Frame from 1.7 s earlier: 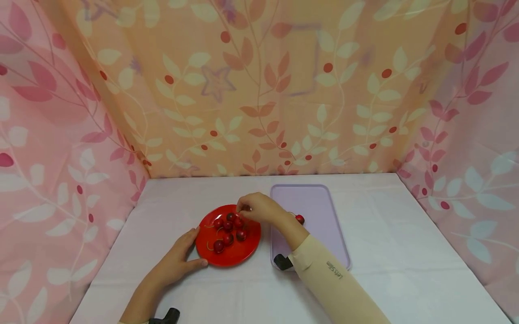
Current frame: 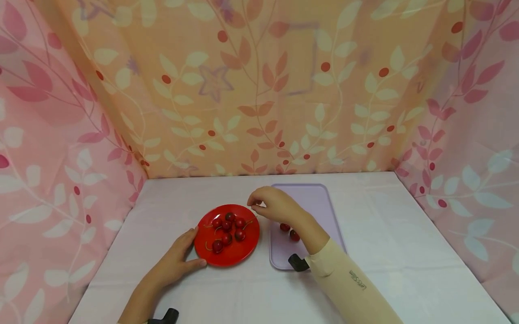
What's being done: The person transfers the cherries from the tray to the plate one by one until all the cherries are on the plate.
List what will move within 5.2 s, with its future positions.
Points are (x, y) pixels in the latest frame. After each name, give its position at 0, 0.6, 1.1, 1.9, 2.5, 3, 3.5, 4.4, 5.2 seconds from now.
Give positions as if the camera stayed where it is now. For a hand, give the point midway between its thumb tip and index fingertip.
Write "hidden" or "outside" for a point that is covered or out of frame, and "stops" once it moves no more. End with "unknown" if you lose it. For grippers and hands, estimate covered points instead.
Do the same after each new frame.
right hand: (250, 209) (263, 209) (281, 219) (302, 234) (305, 239) (306, 243) (308, 241) (308, 239) (307, 237)

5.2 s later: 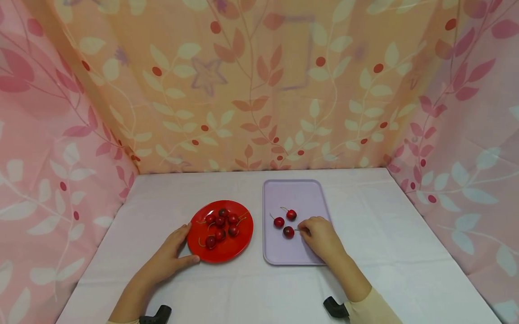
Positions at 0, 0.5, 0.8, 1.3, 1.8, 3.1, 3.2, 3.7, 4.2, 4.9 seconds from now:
dark red cherry: (288, 232) (288, 235) (288, 236) (281, 231) (269, 224) (220, 222) (218, 222) (212, 224) (209, 228) (208, 229)
right hand: (300, 233) (300, 233) (299, 234) (291, 230) (278, 221) (229, 210) (225, 211) (210, 217) (205, 223) (203, 224)

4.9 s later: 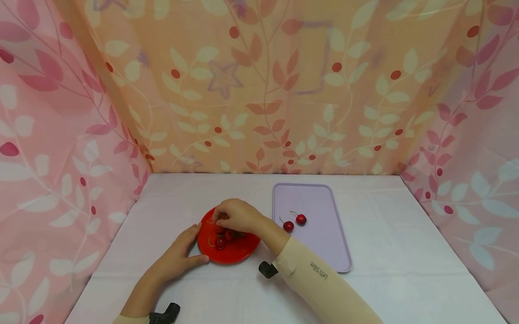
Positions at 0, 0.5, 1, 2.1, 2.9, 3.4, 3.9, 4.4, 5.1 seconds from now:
red cherry: (288, 227) (288, 227) (288, 227) (288, 227) (288, 227) (290, 227) (291, 226) (280, 212) (274, 213)
right hand: (214, 224) (224, 216) (242, 207) (275, 209) (279, 218) (279, 220) (282, 217) (282, 213) (273, 209)

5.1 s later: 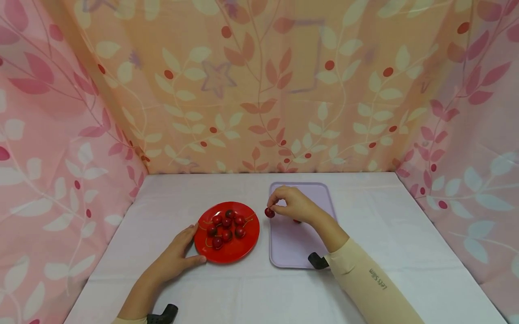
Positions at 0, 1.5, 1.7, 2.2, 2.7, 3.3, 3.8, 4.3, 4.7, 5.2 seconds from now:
red cherry: (269, 212) (234, 237) (232, 240) (227, 245) stops
right hand: (269, 208) (232, 234) (228, 237) (221, 240) (221, 239) (231, 234) (243, 227) (262, 214) (275, 209) (282, 210)

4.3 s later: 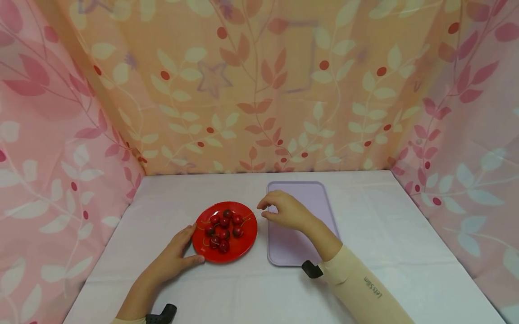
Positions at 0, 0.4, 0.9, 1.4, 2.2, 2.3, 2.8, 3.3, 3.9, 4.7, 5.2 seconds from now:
red cherry: hidden hidden hidden hidden (292, 220) (290, 219) (280, 220) (273, 228) (262, 232) (247, 240) (239, 239)
right hand: (260, 213) (272, 208) (279, 209) (283, 210) (283, 211) (282, 210) (280, 214) (274, 219) (266, 226) (248, 231) (241, 232)

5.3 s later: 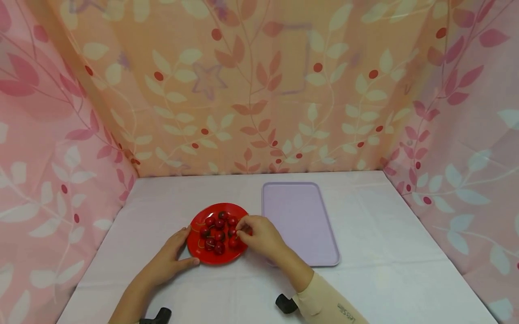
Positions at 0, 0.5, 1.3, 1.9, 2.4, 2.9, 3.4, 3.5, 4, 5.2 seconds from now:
right hand: (236, 234) (235, 236) (238, 238) (245, 236) (258, 234) (279, 236) (303, 238) (308, 238) (328, 234) unknown

